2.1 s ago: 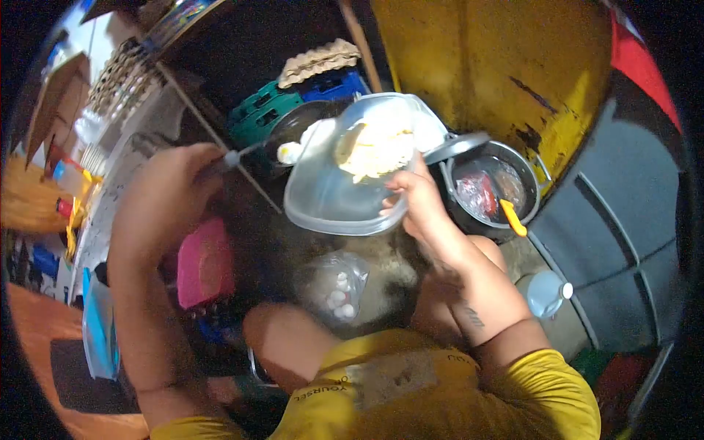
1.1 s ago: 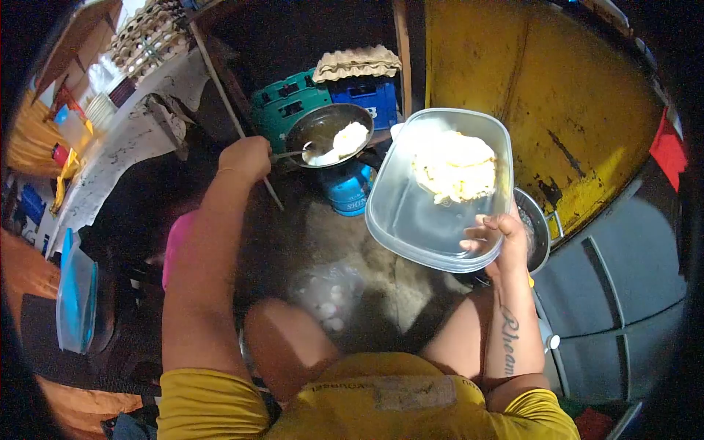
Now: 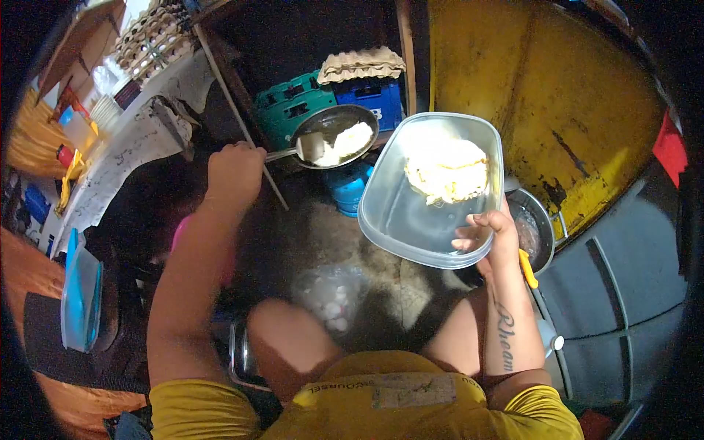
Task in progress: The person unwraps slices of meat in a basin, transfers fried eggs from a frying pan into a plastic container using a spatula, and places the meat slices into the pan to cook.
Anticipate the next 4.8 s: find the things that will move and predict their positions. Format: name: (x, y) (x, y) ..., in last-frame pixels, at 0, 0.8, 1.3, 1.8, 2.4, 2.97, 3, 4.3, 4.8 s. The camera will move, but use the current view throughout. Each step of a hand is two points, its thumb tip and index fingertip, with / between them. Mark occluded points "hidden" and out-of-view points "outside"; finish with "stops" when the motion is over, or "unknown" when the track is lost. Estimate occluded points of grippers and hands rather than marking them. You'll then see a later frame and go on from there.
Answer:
clear plastic container: (432, 190) (434, 188) (435, 190) (433, 190) (438, 188) (436, 189) (436, 189) (407, 187) (396, 197)
metal spatula with purple handle: (275, 155) (303, 148) (284, 152) (301, 162) (331, 144) (331, 142) (331, 143) (290, 156) (349, 160)
larger fried egg: (353, 139) (353, 139) (353, 139) (353, 139) (349, 119) (358, 113) (358, 113) (332, 114) (426, 152)
smaller fried egg: (326, 157) (325, 153) (319, 151) stops
left hand: (255, 162)/(257, 159) (284, 156)/(284, 160) (261, 159)/(259, 158) (283, 167)/(284, 162) (317, 157)/(315, 159) (318, 159)/(318, 156) (317, 160)/(317, 155) (270, 184)/(263, 172) (305, 177)/(310, 154)
right hand: (482, 219)/(485, 182) (482, 218)/(485, 181) (484, 219)/(485, 186) (481, 220)/(484, 182) (483, 223)/(489, 182) (479, 218)/(483, 180) (478, 218)/(483, 180) (449, 214)/(456, 175) (446, 222)/(449, 179)

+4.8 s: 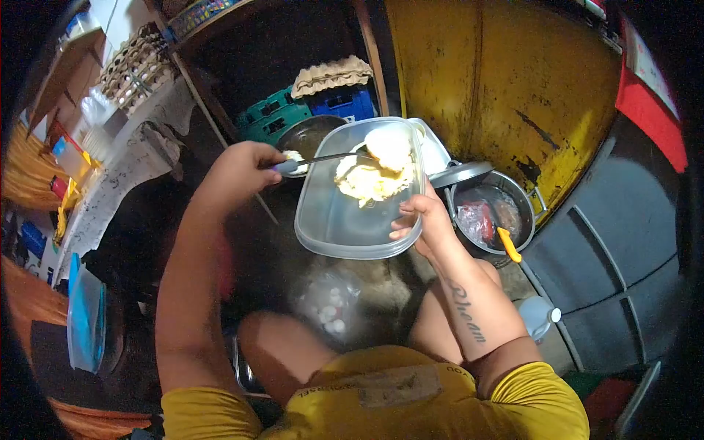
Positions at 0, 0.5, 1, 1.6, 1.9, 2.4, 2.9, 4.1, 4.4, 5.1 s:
clear plastic container: (361, 189) (362, 189) (367, 188) (373, 182) (379, 181) (384, 181) (387, 180) (387, 178) (377, 180) (374, 177)
metal spatula with purple handle: (313, 161) (314, 121) (241, 166) (284, 156) (258, 166) (292, 170) (308, 157) (280, 175) (260, 164) (292, 166)
larger fried egg: (388, 146) (402, 149) (399, 154) (405, 147) (412, 148) (416, 147) (418, 147) (422, 151) (413, 150) (414, 145)
smaller fried egg: (293, 161) (293, 161) (294, 162) (303, 153) (317, 143) (322, 139) (330, 132) (311, 139) (306, 118) (358, 131)
left hand: (277, 179)/(279, 159) (272, 122)/(282, 110) (217, 167)/(217, 163) (266, 138)/(265, 140) (238, 164)/(238, 162) (280, 186)/(281, 179) (297, 168)/(297, 170) (270, 191)/(264, 185) (242, 192)/(238, 181) (260, 201)/(263, 180)
right hand: (408, 204)/(409, 167) (407, 204)/(409, 166) (415, 204)/(417, 167) (420, 199)/(423, 164) (426, 199)/(427, 165) (431, 198)/(434, 167) (434, 197)/(435, 166) (430, 194)/(435, 162) (420, 198)/(422, 167) (425, 203)/(428, 168)

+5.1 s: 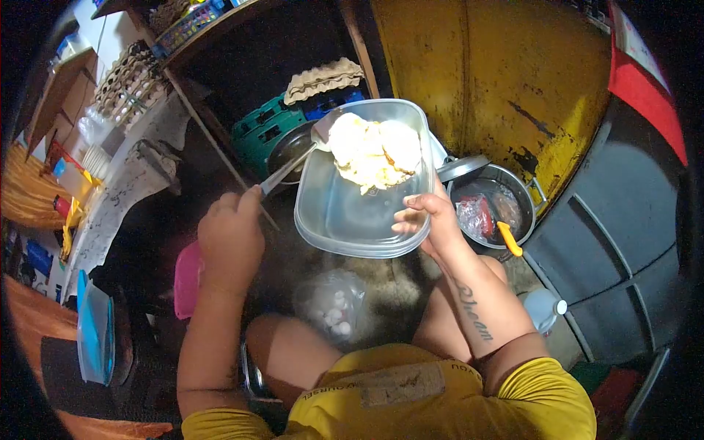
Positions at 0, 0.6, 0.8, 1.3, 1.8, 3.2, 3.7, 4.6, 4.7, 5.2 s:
clear plastic container: (364, 179) (369, 183) (372, 183) (173, 151) (73, 221) (79, 209) stops
metal spatula with purple handle: (280, 175) (264, 173) (265, 180) (285, 204) (276, 216) (281, 193) (302, 188) (384, 183) (387, 188) (398, 185)
smaller fried egg: (348, 134) (350, 148) hidden hidden hidden hidden hidden hidden hidden hidden
left hand: (252, 211)/(254, 191) (248, 210)/(241, 194) (262, 209)/(253, 199) (284, 228)/(277, 220) (276, 237)/(272, 233) (283, 217)/(284, 213) (306, 222)/(298, 213) (224, 263)/(221, 263) (224, 261)/(221, 261) (202, 249)/(200, 255)
right hand: (415, 202)/(418, 166) (419, 203)/(422, 168) (427, 201)/(423, 170) (183, 89)/(174, 106) (60, 199)/(64, 205) (374, 182)/(375, 183) (373, 223)/(369, 222) (379, 204)/(378, 194) (382, 207)/(382, 198) (393, 203)/(392, 196)

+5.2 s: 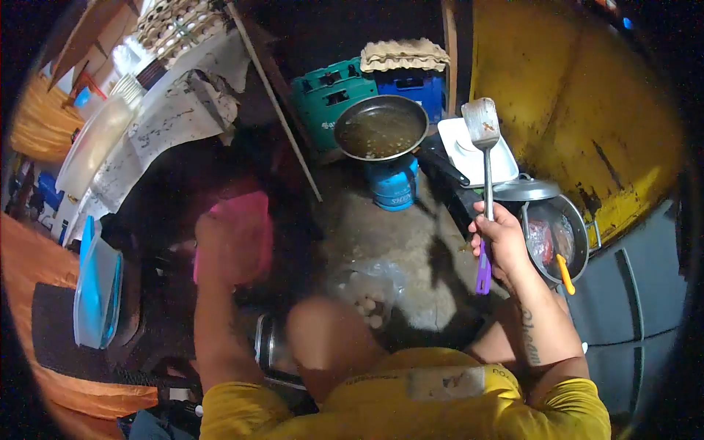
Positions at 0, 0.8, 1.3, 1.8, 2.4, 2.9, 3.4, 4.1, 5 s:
metal spatula with purple handle: (487, 198) (490, 187) (491, 191) (446, 204) (447, 188) (452, 189) (428, 145) (481, 177) (482, 173)
pink meat slice: (233, 236) (374, 127) (392, 144) (377, 147) stops
left hand: (232, 214)/(228, 220) (376, 120)/(363, 121) (395, 125)/(388, 128) (271, 227)/(263, 223) (229, 253)/(226, 256) (231, 253)/(225, 259) (230, 252)/(221, 255) (225, 263)/(216, 261) (363, 105)/(363, 111)
right hand: (479, 217)/(476, 207) (490, 219)/(482, 208) (490, 215)/(482, 205) (450, 213)/(437, 209) (452, 204)/(443, 191) (455, 216)/(447, 199) (442, 181)/(444, 158) (473, 200)/(469, 179) (484, 203)/(476, 175)

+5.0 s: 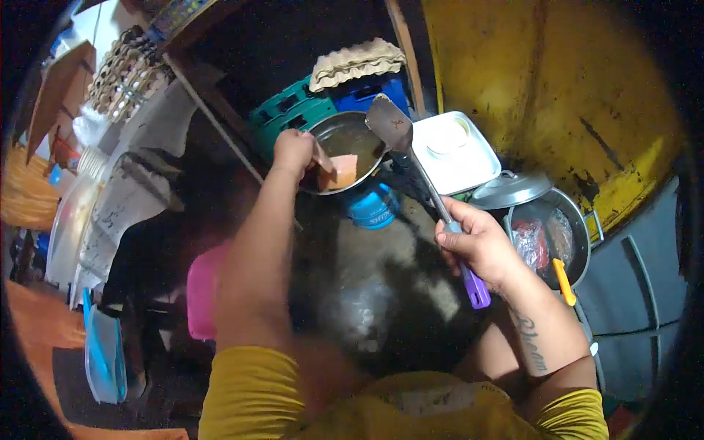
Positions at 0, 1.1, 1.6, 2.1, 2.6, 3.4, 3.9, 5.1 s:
metal spatula with purple handle: (436, 200) (401, 205) (340, 221) (337, 192) (323, 198) (302, 224) (293, 274) (362, 279)
pink meat slice: (340, 172) (340, 172) (340, 172) (340, 172) (340, 175) (324, 174) stops
pink meat slice: (321, 156) (344, 154) (344, 154) (342, 148) (343, 147) (332, 144) stops
left hand: (311, 134)/(312, 141) (406, 274)/(407, 265) (352, 253)/(347, 250) (340, 218)/(329, 208) (316, 235)/(308, 220) (292, 265)/(284, 252) (289, 305)/(293, 305) (227, 280)/(221, 279)
right hand: (439, 238)/(431, 202) (400, 224)/(389, 208) (375, 256)/(370, 256) (464, 211)/(460, 209) (460, 209)/(458, 207) (462, 210)/(462, 210) (450, 214)/(450, 211) (363, 291)/(357, 281)

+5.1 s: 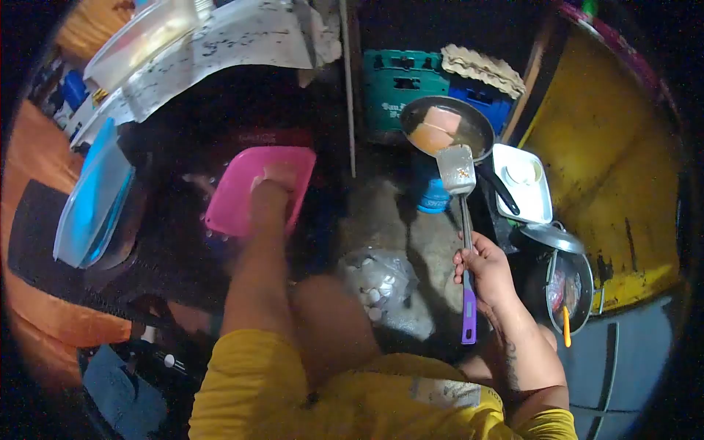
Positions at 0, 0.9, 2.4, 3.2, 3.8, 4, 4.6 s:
metal spatula with purple handle: (466, 240) (535, 228) (516, 239) (511, 234) (528, 235) (540, 229) (557, 234)
pink meat slice: (280, 176) (420, 147) (466, 146) (466, 146) (466, 146) (466, 146) hidden
pink meat slice: hidden hidden (270, 211) (280, 186) (383, 156) (457, 130) (490, 120)
left hand: (285, 183)/(275, 180) (423, 128)/(417, 139) (246, 200)/(242, 198) (275, 170)/(273, 169) (368, 127)/(367, 132) (449, 106)/(450, 112) (491, 115)/(479, 115)
right hand: (464, 250)/(459, 239) (534, 231)/(530, 219) (514, 242)/(509, 229) (506, 239)/(503, 228) (525, 235)/(521, 223) (538, 232)/(534, 221) (552, 238)/(550, 228)

